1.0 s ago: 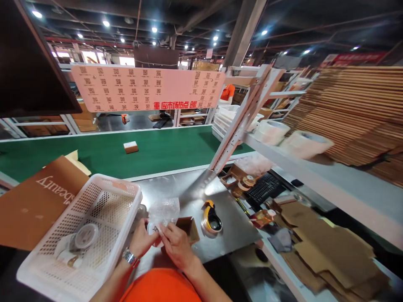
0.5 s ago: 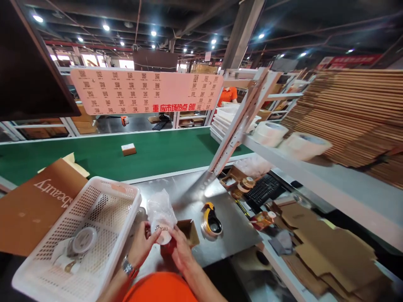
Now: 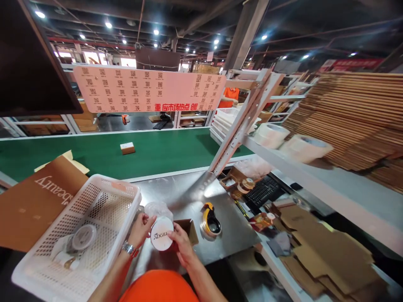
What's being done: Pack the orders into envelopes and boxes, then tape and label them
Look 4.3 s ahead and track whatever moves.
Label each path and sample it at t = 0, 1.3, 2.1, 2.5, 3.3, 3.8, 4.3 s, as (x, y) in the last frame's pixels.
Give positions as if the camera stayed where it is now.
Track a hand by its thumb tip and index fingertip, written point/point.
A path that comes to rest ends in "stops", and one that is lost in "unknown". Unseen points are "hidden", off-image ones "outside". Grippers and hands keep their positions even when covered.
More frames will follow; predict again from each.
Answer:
red jar with white lid: (162, 234) (177, 223) (171, 220) (173, 223) (156, 226) (150, 238) (152, 249)
clear bubble wrap pouch: (157, 213) (160, 211) (166, 212) (169, 216) (150, 220) (150, 236) (151, 247)
left hand: (156, 216)/(150, 220) (162, 224)/(164, 230) (171, 228)/(172, 231) (171, 227)/(174, 232) (162, 228)/(167, 227) (140, 230)/(143, 231) (144, 229)/(145, 238)
right hand: (168, 232)/(167, 224) (180, 218)/(177, 217) (172, 227)/(178, 223) unknown

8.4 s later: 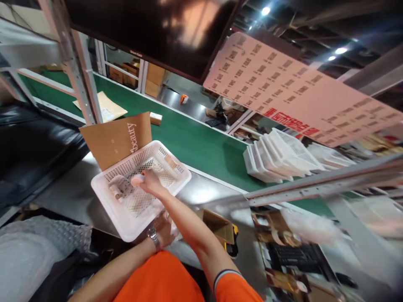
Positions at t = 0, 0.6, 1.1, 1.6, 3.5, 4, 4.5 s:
small cardboard box: (217, 230) (217, 230) (217, 230) (217, 230) (203, 229) (198, 233) (195, 231)
small round clear container: (137, 180) (184, 227) (181, 226) (204, 232) hidden (204, 235) (204, 235)
right hand: (141, 184)/(142, 177) (186, 234)/(184, 225) (179, 228)/(175, 219) (187, 239)/(203, 221) (188, 224)/(185, 220) (220, 232)/(220, 229) (214, 240)/(207, 231)

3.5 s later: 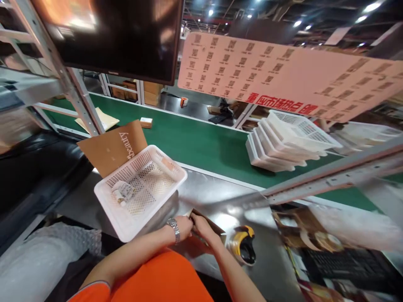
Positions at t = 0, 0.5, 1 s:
small cardboard box: (207, 232) (201, 236) (197, 234)
right hand: (190, 227)/(187, 222) (224, 234)/(226, 232) (217, 243)/(212, 233)

